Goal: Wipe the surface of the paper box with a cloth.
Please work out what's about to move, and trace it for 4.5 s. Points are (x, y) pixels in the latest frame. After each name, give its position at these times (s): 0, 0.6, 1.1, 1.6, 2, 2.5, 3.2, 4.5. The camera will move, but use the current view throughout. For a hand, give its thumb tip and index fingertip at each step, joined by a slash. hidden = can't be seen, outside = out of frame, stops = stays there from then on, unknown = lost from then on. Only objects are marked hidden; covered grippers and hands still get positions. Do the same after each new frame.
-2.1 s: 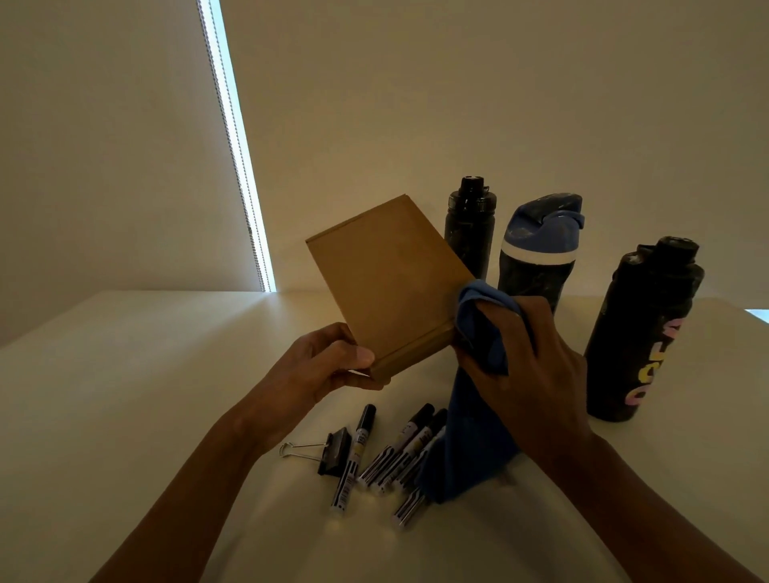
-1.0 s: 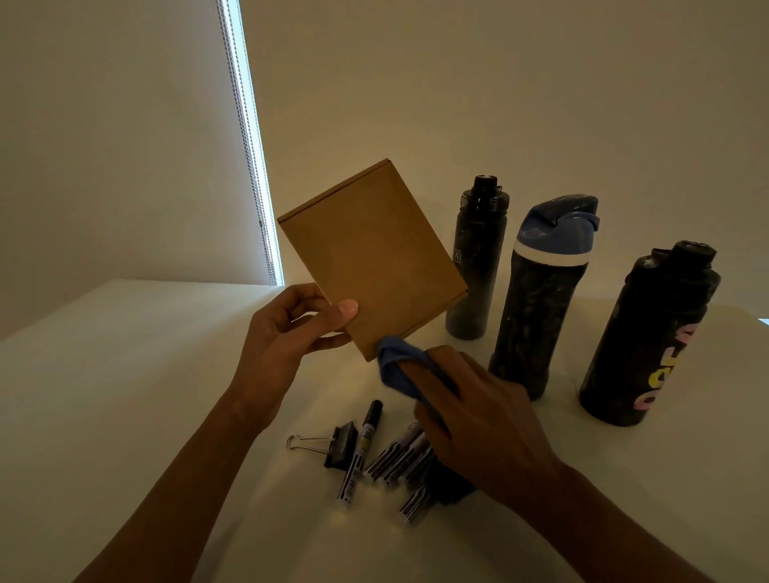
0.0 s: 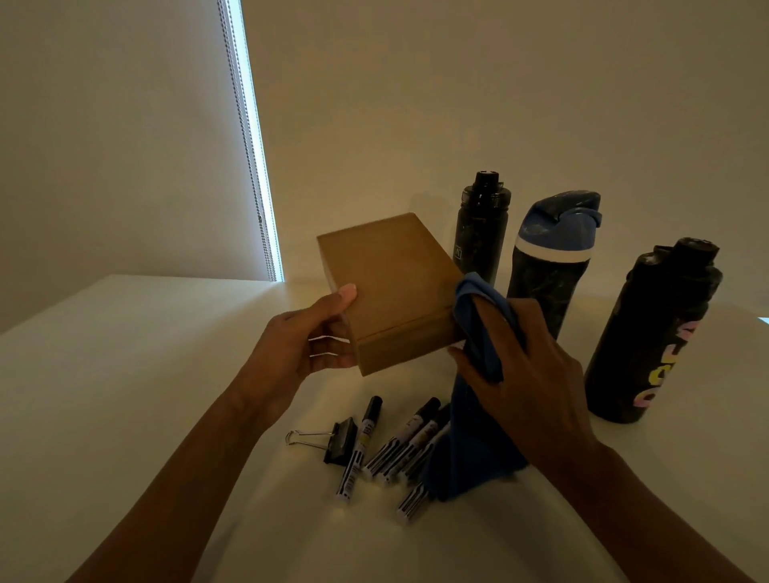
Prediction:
brown cardboard box: (394, 291) (412, 307) (393, 293) (401, 293) (400, 300) (399, 302) (402, 314) (405, 316)
blue cloth: (472, 397) (479, 403) (468, 401) (405, 364) (451, 355) (455, 409) (449, 422) (470, 419)
left hand: (344, 293)/(357, 310) (363, 362)/(348, 267) (359, 344)/(335, 277) (368, 347)/(344, 283) (371, 351)/(349, 287) (371, 350)/(351, 287) (378, 357)/(354, 298) (379, 359)/(360, 300)
right hand: (458, 354)/(484, 301) (457, 361)/(485, 296) (463, 365)/(473, 317) (401, 460)/(395, 374) (452, 389)/(432, 334) (463, 385)/(465, 338) (433, 383)/(441, 301) (477, 349)/(482, 293)

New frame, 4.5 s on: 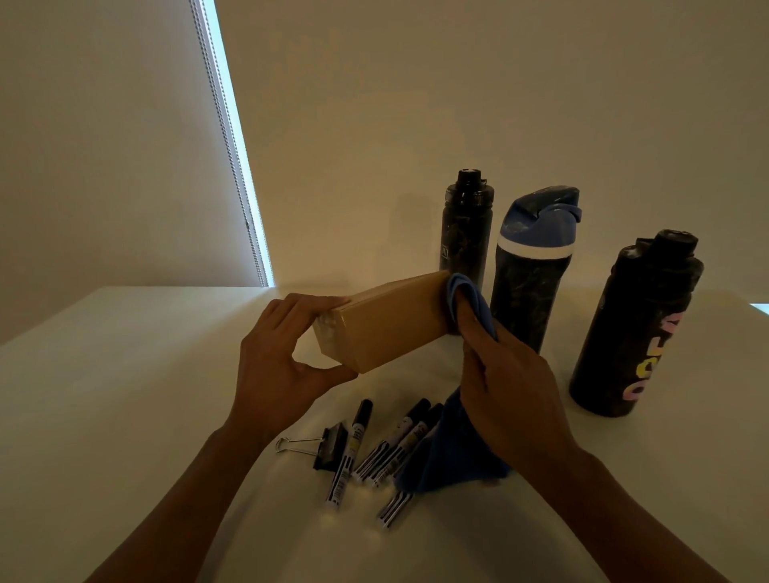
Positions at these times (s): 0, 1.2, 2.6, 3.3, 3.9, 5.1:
brown cardboard box: (387, 320) (388, 319) (379, 321) (373, 319) (394, 329) (408, 305)
blue cloth: (454, 421) (457, 424) (467, 423) (463, 411) (462, 412) (418, 353)
left hand: (362, 364)/(340, 306) (362, 368)/(343, 305) (348, 364)/(318, 286) (348, 359)/(315, 288) (362, 368)/(337, 298) (368, 364)/(334, 301)
right hand: (459, 349)/(462, 294) (468, 362)/(469, 304) (451, 363)/(475, 298) (460, 355)/(465, 309) (467, 359)/(477, 301) (416, 389)/(416, 332)

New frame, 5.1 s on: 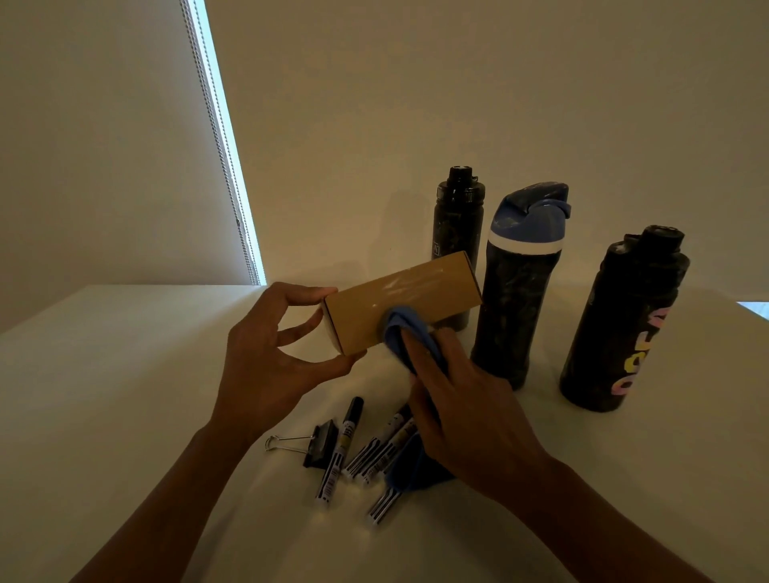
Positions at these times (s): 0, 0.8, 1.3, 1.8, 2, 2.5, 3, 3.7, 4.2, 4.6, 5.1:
brown cardboard box: (401, 301) (400, 304) (409, 309) (402, 311) (408, 308) (401, 315) (402, 317) (388, 307) (383, 297) (389, 307) (397, 319)
blue cloth: (411, 349) (431, 422) (383, 347) (441, 424) (395, 341) (445, 423) (429, 438) (450, 421) (442, 423) (442, 419) (441, 414)
left hand: (361, 360)/(327, 296) (366, 363)/(331, 297) (367, 367)/(343, 301) (366, 367)/(335, 299) (365, 368)/(341, 301) (365, 369)/(342, 298) (368, 370)/(345, 299) (350, 362)/(322, 291) (345, 353)/(312, 284) unknown
right hand: (408, 385)/(409, 328) (432, 378)/(442, 318) (385, 438)/(383, 365) (449, 382)/(453, 320) (394, 432)/(396, 357) (457, 357)/(474, 283) (432, 372)/(427, 306) (467, 351)/(479, 287) (455, 363)/(461, 302) unknown

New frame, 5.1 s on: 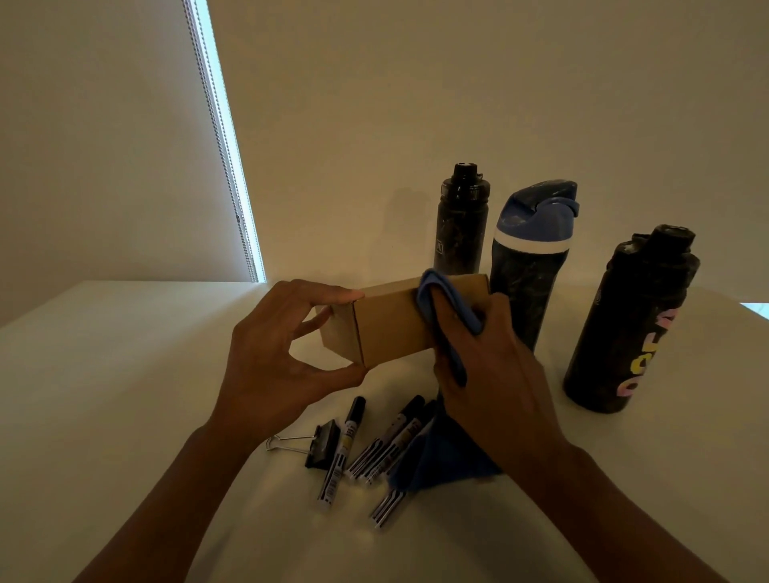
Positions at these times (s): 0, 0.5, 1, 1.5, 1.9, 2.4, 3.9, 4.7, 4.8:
brown cardboard box: (400, 319) (391, 327) (383, 318) (361, 310) (377, 333) (387, 322) (363, 311) (375, 321) (380, 321)
blue cloth: (445, 415) (463, 410) (438, 380) (439, 408) (450, 407) (462, 405) (394, 354) (443, 429) (447, 426)
left hand: (369, 369)/(348, 298) (357, 367)/(339, 293) (352, 360)/(328, 294) (347, 354)/(318, 292) (369, 373)/(351, 301) (355, 365)/(332, 285) (354, 356)/(325, 293) (361, 361)/(344, 297) (362, 366)/(345, 299)
right hand: (434, 333)/(446, 285) (460, 355)/(474, 286) (415, 366)/(420, 301) (426, 356)/(422, 340) (427, 369)/(449, 304) (450, 353)/(475, 283) (397, 438)/(385, 348) (443, 377)/(451, 299) (456, 373)/(464, 298)

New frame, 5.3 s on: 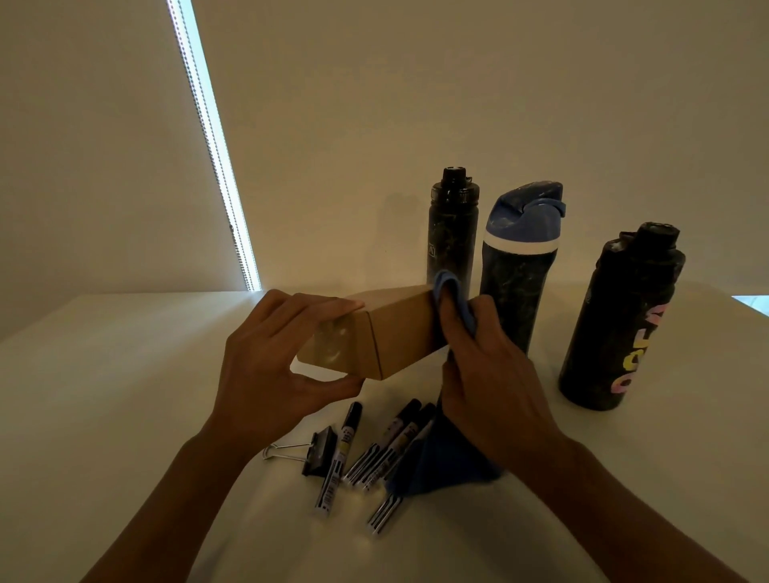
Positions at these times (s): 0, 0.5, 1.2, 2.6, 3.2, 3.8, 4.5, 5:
brown cardboard box: (373, 332) (379, 335) (376, 315) (380, 312) (382, 299) (378, 307) (378, 305) (384, 309)
blue cloth: (441, 430) (445, 418) (462, 409) (451, 422) (445, 424) (416, 344) (367, 361) (379, 347)
left hand: (358, 370)/(342, 307) (364, 373)/(356, 312) (333, 358)/(302, 276) (349, 358)/(313, 282) (346, 360)/(313, 284) (353, 364)/(316, 291) (354, 364)/(323, 294) (361, 368)/(331, 297)
right hand: (440, 369)/(449, 288) (413, 377)/(431, 302) (450, 351)/(469, 277) (458, 354)/(459, 301) (453, 368)/(461, 322) (399, 402)/(402, 349) (383, 426)/(355, 365) (384, 422)/(372, 358)

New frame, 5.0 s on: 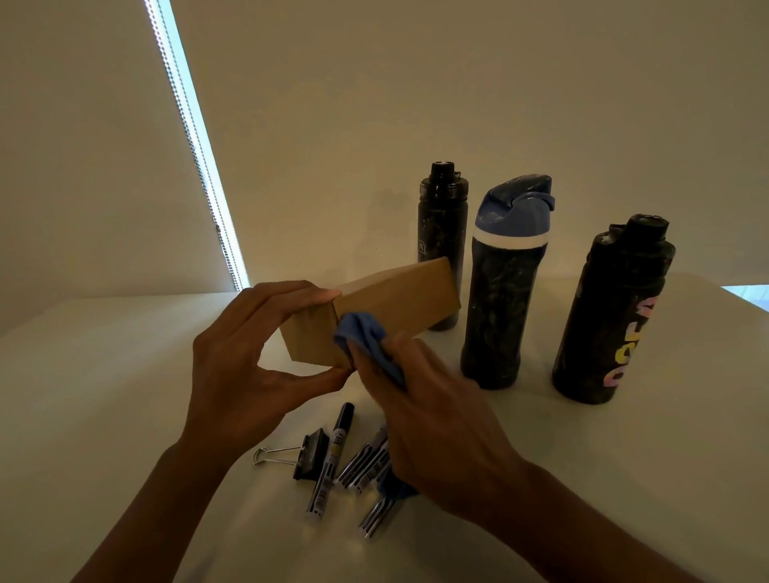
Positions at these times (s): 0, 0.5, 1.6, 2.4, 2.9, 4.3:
brown cardboard box: (373, 309) (383, 314) (379, 317) (367, 315) (351, 295) (348, 321)
blue cloth: (369, 347) (379, 342) (473, 413) (473, 427) (475, 443) (443, 485)
left hand: (350, 370)/(317, 298) (361, 383)/(332, 313) (356, 378)/(342, 317) (315, 366)/(295, 299) (308, 352)/(273, 284) (320, 364)/(300, 295)
right hand: (375, 424)/(362, 359) (382, 421)/(356, 350) (468, 346)/(477, 280) (442, 358)/(455, 297) (445, 359)/(456, 328) (397, 380)/(430, 281)

